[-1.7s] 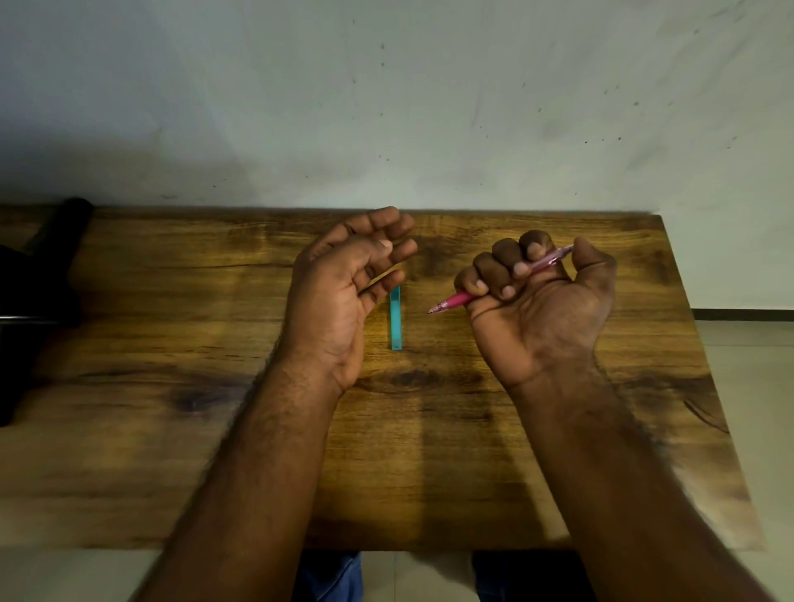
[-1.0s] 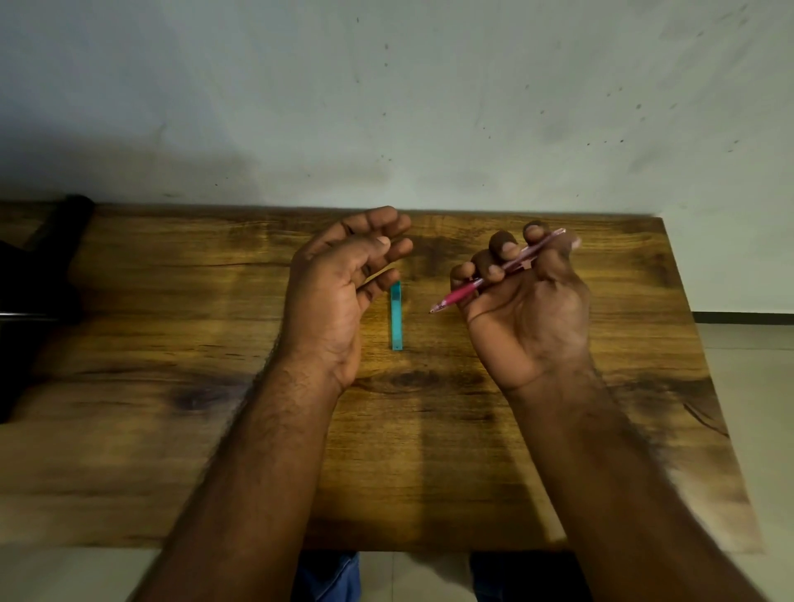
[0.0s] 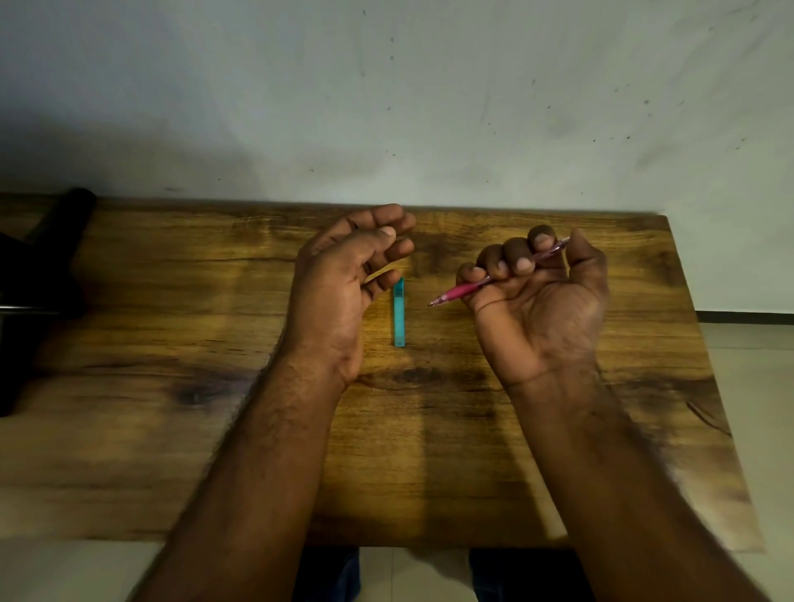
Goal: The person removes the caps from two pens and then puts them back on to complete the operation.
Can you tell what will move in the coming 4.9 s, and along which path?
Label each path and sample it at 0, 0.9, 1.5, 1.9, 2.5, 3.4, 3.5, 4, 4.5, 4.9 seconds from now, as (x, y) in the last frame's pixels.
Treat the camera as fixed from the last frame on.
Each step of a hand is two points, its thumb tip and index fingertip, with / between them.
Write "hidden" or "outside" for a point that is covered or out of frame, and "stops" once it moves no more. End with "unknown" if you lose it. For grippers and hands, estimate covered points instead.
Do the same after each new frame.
right hand: (568, 229)/(539, 247) (568, 230)/(533, 266) (570, 233)/(537, 270) (576, 233)/(534, 268) (573, 234)/(535, 270) (567, 237)/(534, 270) (566, 236)/(534, 268) (567, 236)/(536, 269) (563, 234)/(531, 265) (563, 234)/(533, 264)

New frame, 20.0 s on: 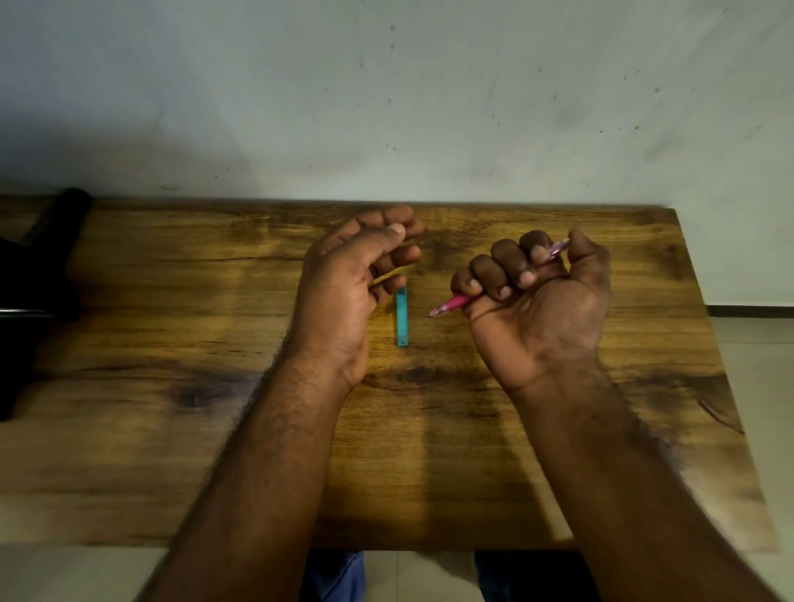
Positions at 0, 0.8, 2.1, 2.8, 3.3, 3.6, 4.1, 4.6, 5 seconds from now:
right hand: (567, 228)/(536, 259) (562, 223)/(530, 258) (566, 223)/(532, 254) stops

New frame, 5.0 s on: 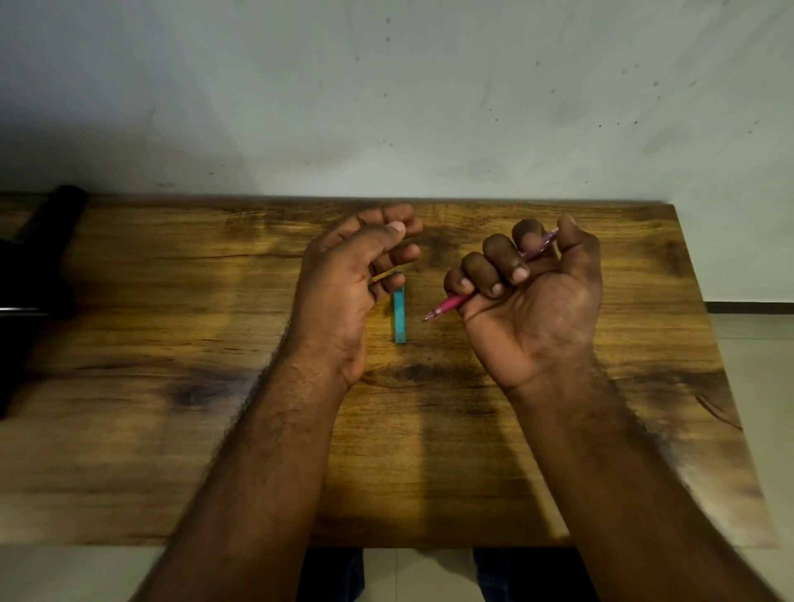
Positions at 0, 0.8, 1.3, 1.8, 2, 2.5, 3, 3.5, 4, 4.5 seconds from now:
right hand: (555, 217)/(526, 246) (562, 223)/(532, 253) (561, 220)/(529, 252) (565, 223)/(530, 252) (561, 223)/(528, 251) (561, 224)/(534, 262) (571, 222)/(536, 269) (575, 221)/(536, 272) (570, 221)/(534, 274) (564, 220)/(531, 277)

